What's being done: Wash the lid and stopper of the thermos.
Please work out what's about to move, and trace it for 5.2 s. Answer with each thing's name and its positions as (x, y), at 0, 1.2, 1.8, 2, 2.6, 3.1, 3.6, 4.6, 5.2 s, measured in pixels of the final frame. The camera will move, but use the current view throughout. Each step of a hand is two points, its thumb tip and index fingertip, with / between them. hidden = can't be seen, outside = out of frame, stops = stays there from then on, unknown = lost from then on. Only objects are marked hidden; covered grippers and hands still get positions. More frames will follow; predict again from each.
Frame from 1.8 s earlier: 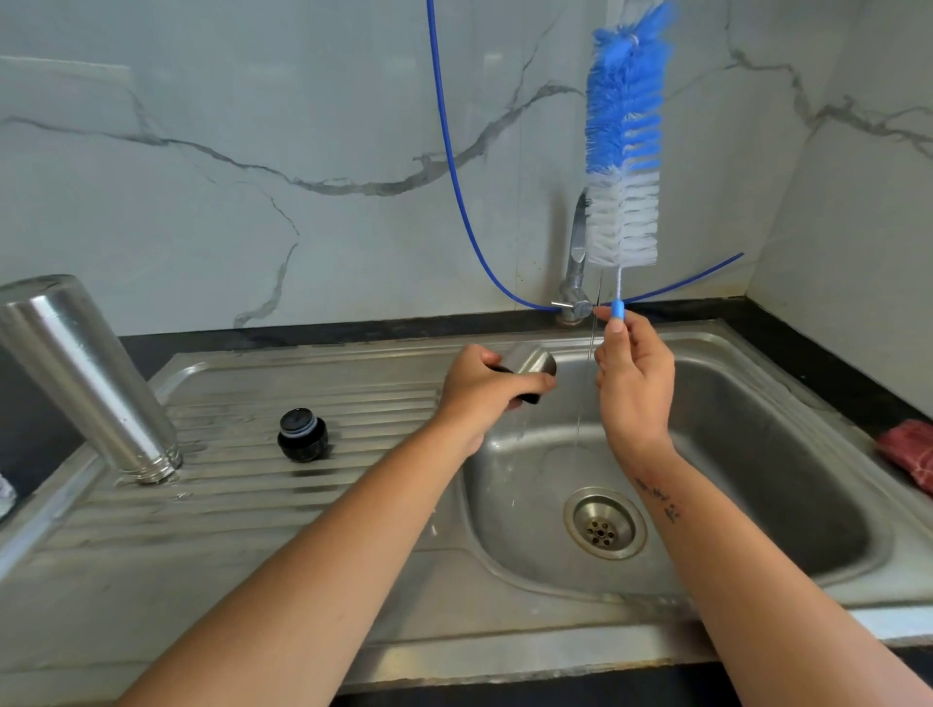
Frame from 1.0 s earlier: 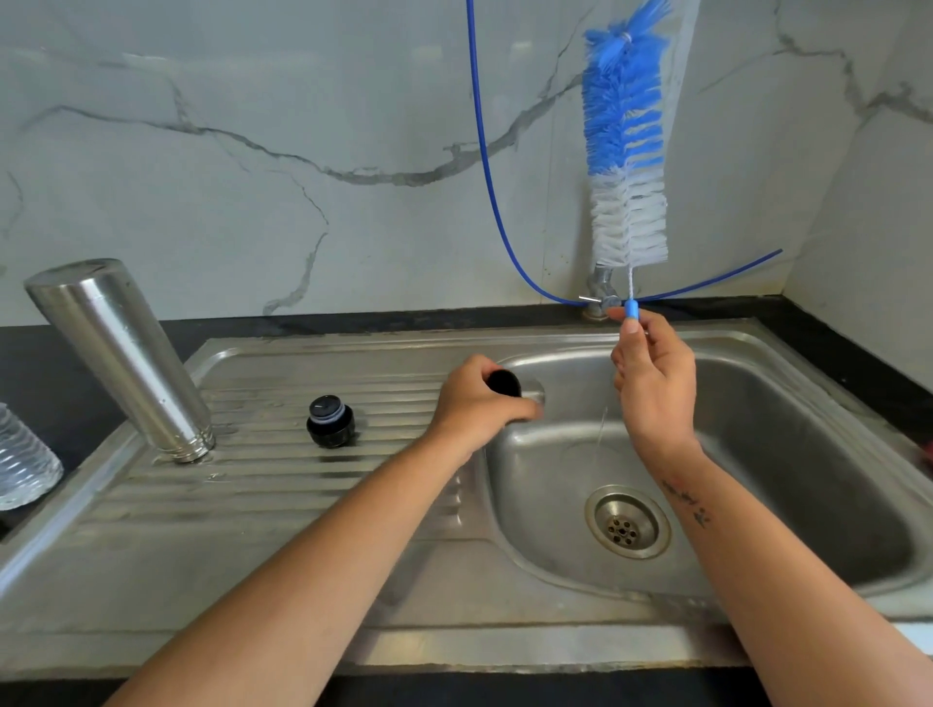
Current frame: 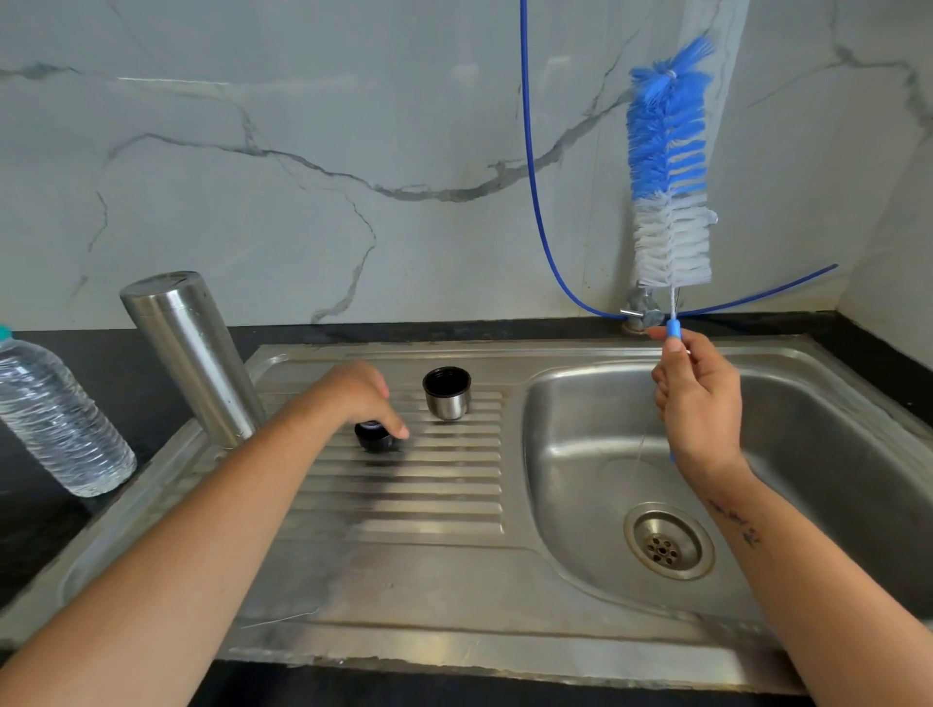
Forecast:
black thermos stopper: (376, 433) (663, 345) (647, 346) (592, 356) (403, 350) (396, 355) (430, 368) (420, 369) (424, 360)
blue and white bottle brush: (671, 207) (807, 195) (757, 190) (648, 212) (467, 343) (446, 344) (455, 322) (446, 330) (442, 311)
left hand: (402, 436)/(382, 400) (673, 318)/(660, 334) (663, 323)/(655, 334) (596, 337)/(593, 345) (411, 339)/(418, 339) (417, 346)/(425, 338) (441, 346)/(453, 343) (425, 343)/(434, 344) (428, 337)/(443, 331)
right hand: (676, 340)/(652, 330) (758, 330)/(726, 323) (736, 321)/(697, 333) (673, 333)/(645, 354) (561, 411)/(558, 432) (548, 404)/(529, 410) (552, 392)/(551, 399) (544, 397)/(551, 414) (537, 389)/(524, 406)

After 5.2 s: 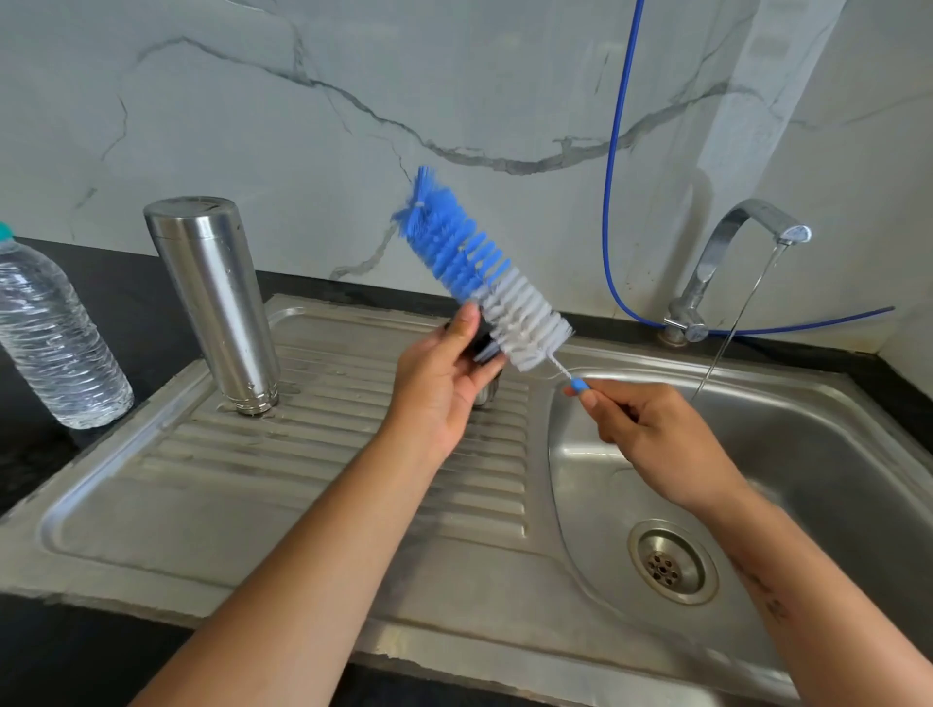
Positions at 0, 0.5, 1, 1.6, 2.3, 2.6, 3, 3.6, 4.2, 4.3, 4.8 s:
black thermos stopper: (478, 340) (472, 349) (504, 352) (468, 335) (468, 332) (472, 334) (510, 350) (487, 338) (483, 342) (458, 328) (458, 328)
blue and white bottle brush: (497, 289) (496, 300) (503, 294) (496, 305) (496, 305) (499, 304) (502, 291) (515, 289) (487, 288) (485, 297) (516, 284)
left hand: (479, 314)/(494, 311) (489, 323)/(493, 325) (512, 343)/(512, 330) (472, 317)/(474, 314) (488, 325)/(480, 309) (481, 326)/(481, 316) (514, 338)/(514, 331) (494, 326)/(492, 323) (496, 332)/(493, 322) (472, 319)/(466, 310) (500, 338)/(457, 307)
right hand: (589, 390)/(570, 405) (593, 395)/(594, 414) (596, 389)/(586, 408) (599, 399)/(593, 418) (596, 400)/(576, 406) (600, 396)/(583, 412) (597, 388)/(588, 407) (605, 389)/(585, 400) (589, 385)/(569, 395) (584, 397)/(564, 408) (613, 383)/(590, 385)

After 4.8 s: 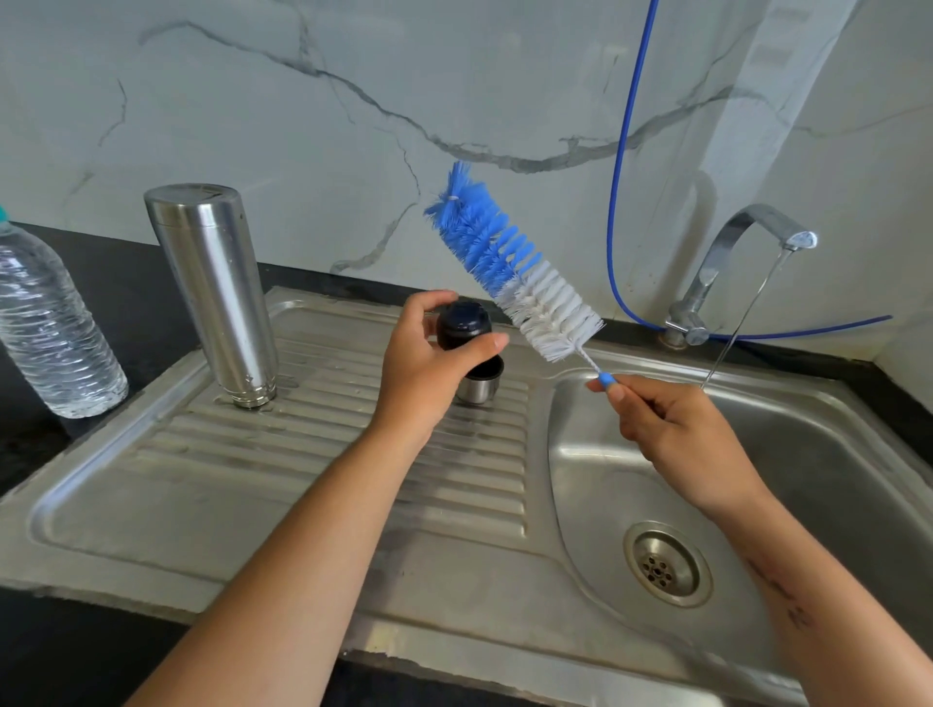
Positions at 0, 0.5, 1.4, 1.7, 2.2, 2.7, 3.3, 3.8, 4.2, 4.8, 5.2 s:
black thermos stopper: (462, 325) (452, 313) (479, 327) (496, 341) (422, 304) (451, 317) (468, 331) (534, 377) (724, 380) (717, 372) (647, 411)
blue and white bottle brush: (528, 281) (514, 298) (505, 285) (506, 286) (522, 288) (411, 316) stops
left hand: (504, 337)/(461, 304) (485, 318)/(461, 306) (501, 318)/(496, 314) (515, 328)/(509, 321) (435, 282)/(432, 284) (466, 301)/(458, 307) (479, 308)/(475, 313) (547, 350)/(545, 360) (539, 356)/(534, 382) stops
right hand: (616, 385)/(593, 386) (611, 399)/(588, 403) (603, 396)/(577, 391) (606, 396)/(582, 397) (608, 380)/(607, 398) (496, 329)/(502, 333) (505, 305)/(499, 296) (532, 396)/(527, 344) (725, 366)/(719, 372) (715, 359)/(717, 358) (626, 406)/(647, 402)

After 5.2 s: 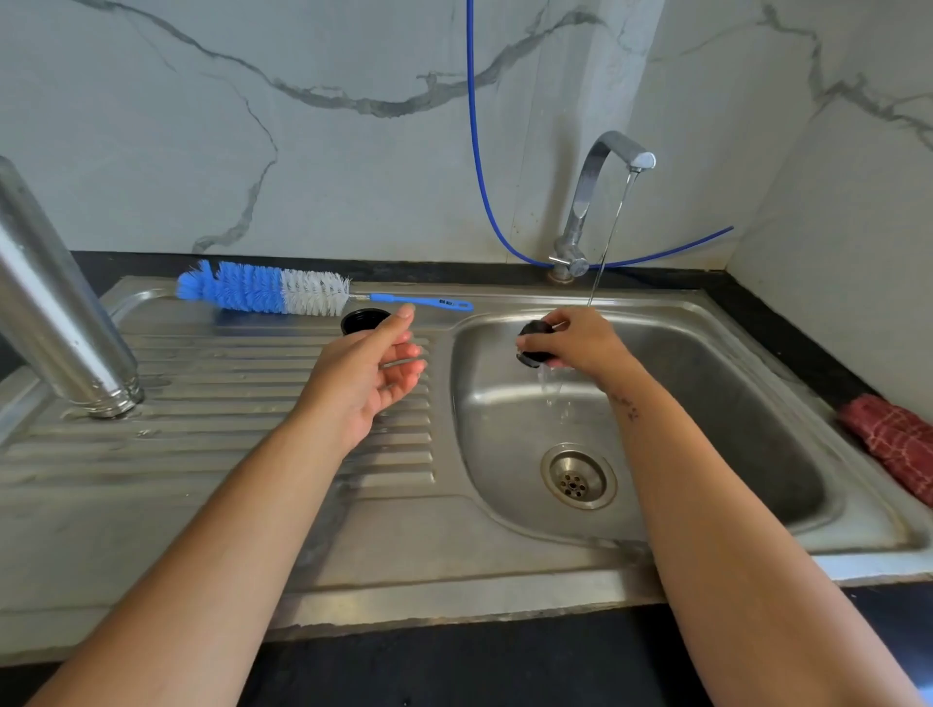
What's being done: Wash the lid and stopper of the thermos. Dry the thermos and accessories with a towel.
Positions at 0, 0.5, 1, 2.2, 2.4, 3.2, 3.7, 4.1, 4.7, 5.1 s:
black thermos stopper: (536, 344) (521, 322) (525, 324) (289, 333) (287, 348) stops
left hand: (413, 310)/(414, 334) (453, 430)/(441, 379) (454, 441)/(442, 382) (404, 454)/(416, 408) (405, 457)/(420, 411) (403, 445)/(410, 421) (404, 447)/(413, 419) (402, 449)/(412, 421) (403, 446)/(409, 421) (312, 339)/(312, 328)
right hand: (519, 343)/(539, 336) (505, 345)/(517, 322) (510, 351)/(526, 332) (286, 361)/(279, 320) (284, 373)/(271, 328) (553, 262)/(532, 262) (530, 264)/(543, 261) (545, 280)/(551, 253) (533, 268)/(533, 270) (468, 336)/(467, 348)

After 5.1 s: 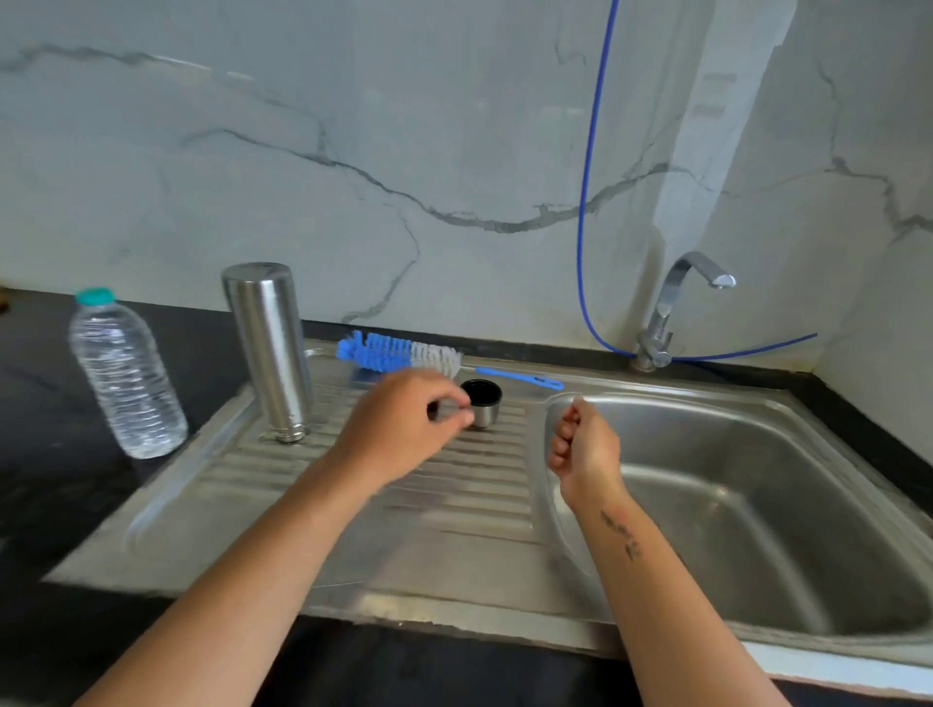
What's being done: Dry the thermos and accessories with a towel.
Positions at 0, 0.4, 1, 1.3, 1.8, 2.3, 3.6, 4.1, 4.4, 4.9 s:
steel thermos bottle: (270, 351) (273, 354) (356, 293) (495, 340) (500, 400) (490, 413) (498, 412) (493, 334) (503, 362) (469, 345)
red checked towel: outside outside outside outside outside outside outside (609, 419) (554, 422) (579, 401)
left hand: (456, 399)/(455, 391) (289, 291)/(236, 250) (384, 276)/(325, 200) (508, 365)/(452, 268) (495, 486)/(481, 418) (510, 487)/(483, 432) (518, 491)/(486, 435) (520, 396)/(478, 356) (513, 411)/(484, 374) (489, 396)/(451, 358)
right hand: (566, 410)/(567, 419) (507, 413)/(503, 433) (451, 403)/(422, 457) (555, 366)/(470, 389) (513, 377)/(527, 365) (571, 360)/(550, 358) outside (661, 364)/(635, 366) (567, 402)/(561, 373) (604, 390)/(593, 371)

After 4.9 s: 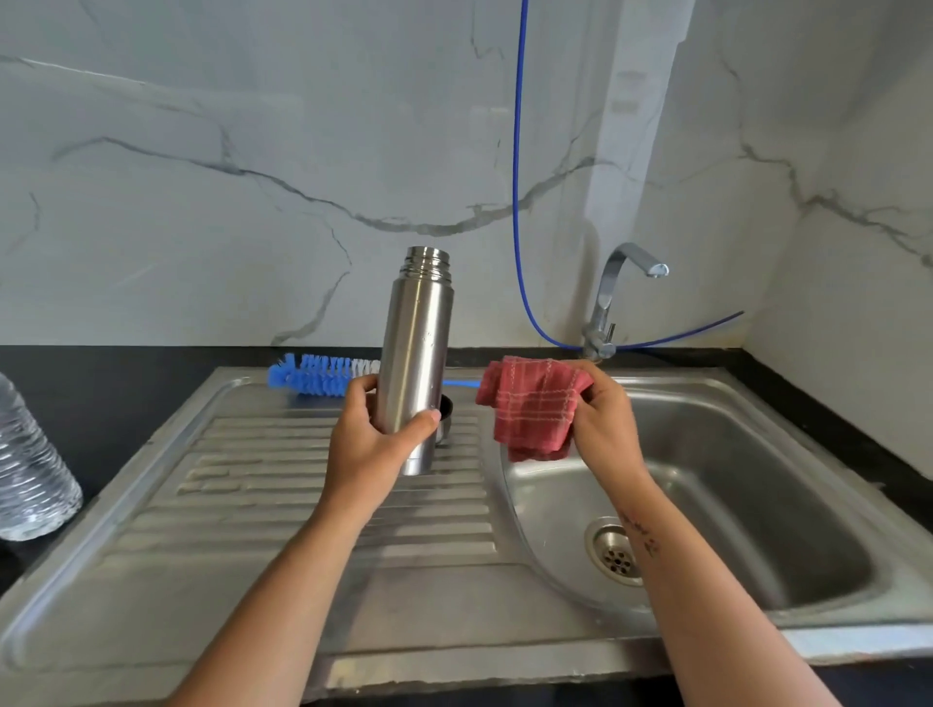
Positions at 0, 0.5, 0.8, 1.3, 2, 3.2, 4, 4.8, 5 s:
steel thermos bottle: (414, 359) (410, 355) (411, 356) (450, 376) (450, 376) (513, 415) (388, 367) (350, 352) (387, 361)
red checked towel: (534, 405) (529, 420) (514, 430) (504, 407) (423, 372) (547, 355) (373, 402) (380, 406) (383, 404)
left hand: (438, 414)/(394, 377) (436, 410)/(393, 375) (436, 410)/(393, 377) (468, 429)/(437, 392) (445, 384)/(450, 356) (489, 426)/(490, 376) (376, 360)/(411, 362) (350, 352)/(363, 352) (373, 358)/(398, 368)
right hand: (557, 393)/(544, 374) (560, 416)/(529, 382) (560, 408)/(521, 398) (506, 400)/(521, 377) (432, 423)/(429, 352) (573, 335)/(582, 295) (406, 446)/(420, 372) stops

